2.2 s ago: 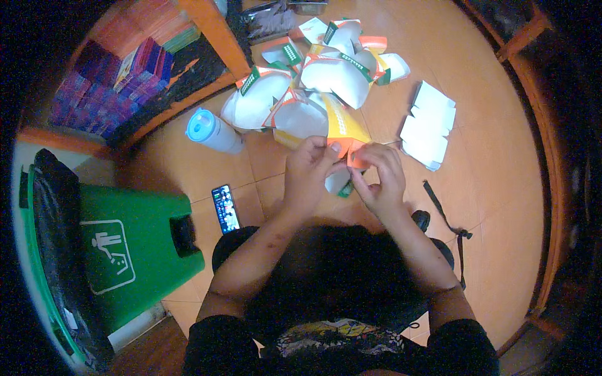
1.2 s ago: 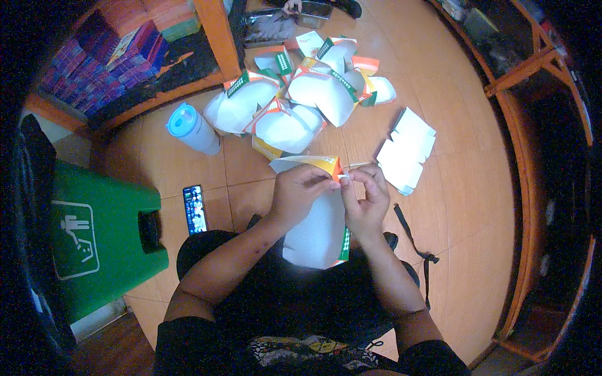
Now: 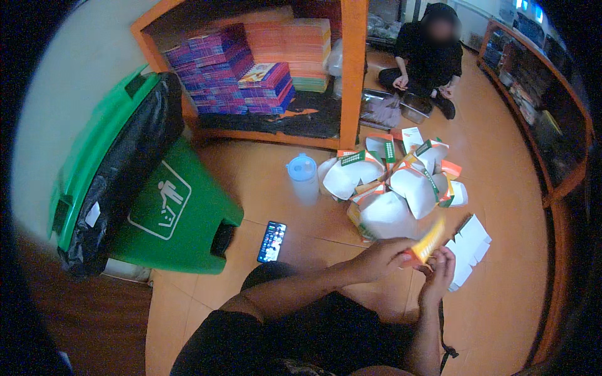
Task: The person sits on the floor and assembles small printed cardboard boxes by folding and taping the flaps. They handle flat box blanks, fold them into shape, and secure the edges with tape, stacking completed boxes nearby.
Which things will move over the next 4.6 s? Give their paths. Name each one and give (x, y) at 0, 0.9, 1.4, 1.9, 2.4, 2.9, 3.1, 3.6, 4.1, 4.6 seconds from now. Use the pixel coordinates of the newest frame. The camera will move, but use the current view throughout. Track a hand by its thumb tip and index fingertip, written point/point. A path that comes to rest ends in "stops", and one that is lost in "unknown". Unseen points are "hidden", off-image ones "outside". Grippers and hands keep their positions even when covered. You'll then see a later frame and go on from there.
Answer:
printed cardboard food box: (421, 246) (396, 243) (359, 240) (358, 243) (368, 230) (370, 238) (374, 243) (384, 261) (379, 260) (368, 237)
left hand: (410, 258)/(415, 253) (397, 280)/(399, 267) (402, 266)/(401, 263) (407, 265)/(410, 255) (406, 259)/(409, 254) (402, 277)/(407, 253) (399, 254)/(399, 242) (401, 267)/(400, 261) (404, 263)/(403, 259) (399, 253)/(394, 251)
right hand: (443, 258)/(438, 250) (420, 260)/(418, 261) (410, 260)/(411, 257) (409, 261)/(409, 258) (408, 264)/(408, 257) (404, 261)/(410, 256) (405, 262)/(408, 257) (425, 257)/(422, 260) (414, 261)/(413, 263) (402, 270)/(403, 252)

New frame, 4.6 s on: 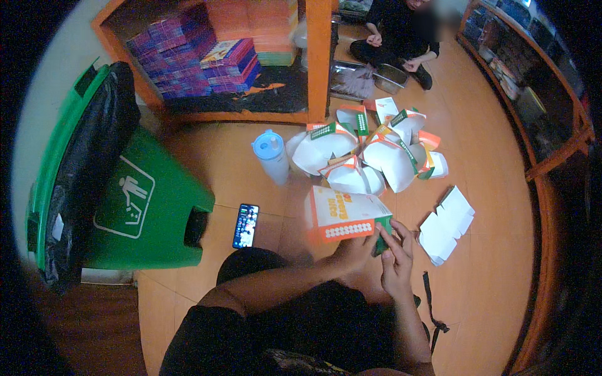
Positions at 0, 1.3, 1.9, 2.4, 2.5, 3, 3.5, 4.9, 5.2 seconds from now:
printed cardboard food box: (346, 214) (339, 195) stops
printed cardboard food box: (446, 225) (446, 225) (449, 223) (472, 222) (478, 228) (515, 234) (456, 181) (418, 162) (429, 171)
white tumbler with blue lid: (271, 156) (273, 155) (241, 158) stops
left hand: (380, 230)/(375, 228) (279, 152)/(263, 130) (249, 149)/(224, 137) (270, 149)/(243, 130) (304, 191)/(293, 169) (428, 260)/(435, 243) (408, 231)/(407, 232) (411, 233)/(409, 229) (414, 238)/(412, 230)
right hand: (384, 249)/(384, 229) (437, 252)/(434, 253) (448, 244)/(443, 244) (464, 234)/(461, 231) (464, 233)/(464, 229) (468, 234)/(467, 226) (429, 229)/(425, 228) (415, 240)/(411, 239) (412, 241)/(411, 240)

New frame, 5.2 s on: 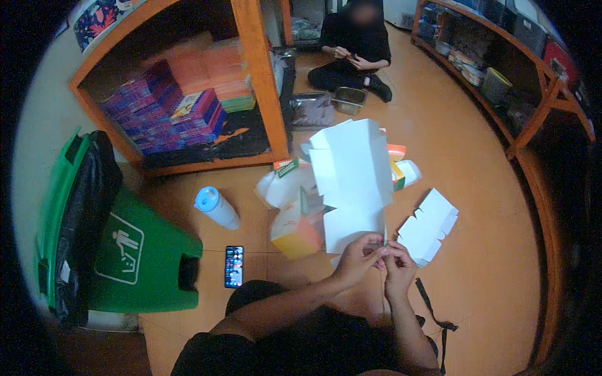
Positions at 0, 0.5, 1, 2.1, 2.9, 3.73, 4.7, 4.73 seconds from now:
printed cardboard food box: (353, 188) (391, 204) (378, 220) (361, 247) (356, 269) (353, 274) (354, 284) (354, 286)
left hand: (385, 249)/(383, 242) (376, 263)/(379, 254) (380, 266)/(383, 251) (374, 249)/(369, 244) (387, 273)/(386, 259) (359, 244)/(357, 235) (361, 236)/(358, 238) (361, 237)/(358, 239)
right hand: (386, 253)/(385, 252) (397, 247)/(408, 236) (399, 243)/(388, 244) (385, 250)/(387, 246) (386, 253)/(389, 249) (380, 257)/(382, 253) (380, 258)/(385, 248) (382, 257)/(386, 248)

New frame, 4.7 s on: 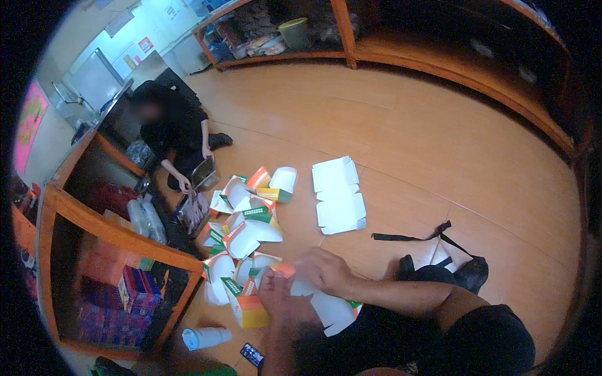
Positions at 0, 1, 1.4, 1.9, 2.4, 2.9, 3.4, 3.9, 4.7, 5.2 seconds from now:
printed cardboard food box: (318, 301) (304, 296) (307, 277) (294, 272) (306, 284) (282, 282) (278, 233) (268, 254) (256, 277) (256, 280)
left hand: (276, 272)/(278, 274) (279, 270)/(277, 270) (283, 268)/(283, 266) (298, 268)/(294, 259) (300, 268)/(294, 262) (293, 268)/(288, 262) (291, 282)/(293, 277) (312, 278)/(305, 272) (300, 268)/(298, 267) (303, 270)/(299, 268)
right hand: (303, 269)/(300, 260) (298, 267)/(296, 267) (306, 255)/(303, 254) (304, 259)/(303, 255) (306, 266)/(303, 261) (307, 270)/(299, 266) (317, 225)/(311, 232) (308, 249)/(310, 256) (304, 262)/(304, 261) (306, 268)/(303, 266)

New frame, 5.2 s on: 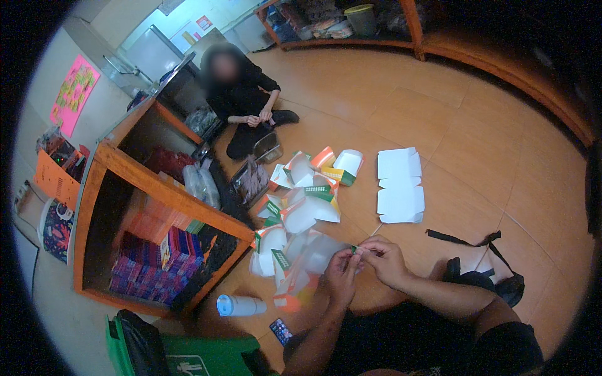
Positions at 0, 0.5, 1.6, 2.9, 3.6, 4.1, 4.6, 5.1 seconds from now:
printed cardboard food box: (309, 258) (317, 231) (319, 267) (330, 270) (329, 273) (325, 271) (335, 263) (342, 256)
left hand: (357, 256)/(353, 253) (349, 257)/(345, 249) (331, 252)/(337, 250) (349, 257)/(339, 249) (356, 268)/(350, 260) (353, 261)/(351, 256) (349, 260)/(350, 259) (371, 257)/(364, 250)
right hand: (361, 254)/(359, 252) (357, 260)/(358, 242) (358, 266)/(353, 256) (367, 241)/(368, 240) (365, 246)/(364, 245) (356, 253)/(356, 251) (354, 261)/(353, 248) (366, 247)/(366, 242)

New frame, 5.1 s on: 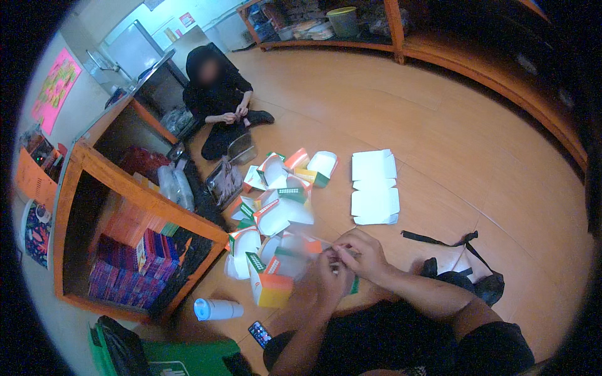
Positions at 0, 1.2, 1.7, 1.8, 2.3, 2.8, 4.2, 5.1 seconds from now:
printed cardboard food box: (315, 258) (337, 273) (334, 273) (332, 274) (326, 262) (326, 270) (235, 239) (235, 239)
flat white cardboard box blank: (374, 187) (374, 187) (374, 187) (374, 187) (374, 187) (374, 187) (374, 187) (376, 228)
left hand: (345, 259)/(337, 252) (327, 260)/(323, 258) (335, 261)/(332, 260) (336, 261)/(332, 260) (331, 254)/(333, 250) (343, 260)/(343, 255) (295, 252)/(280, 239) (354, 248)/(354, 253)
right hand: (339, 249)/(338, 244) (341, 251)/(342, 249) (340, 252)/(339, 249) (339, 253)/(338, 250) (339, 255)/(338, 250) (345, 255)/(345, 252) (403, 188)/(412, 184) (385, 243)/(384, 239)

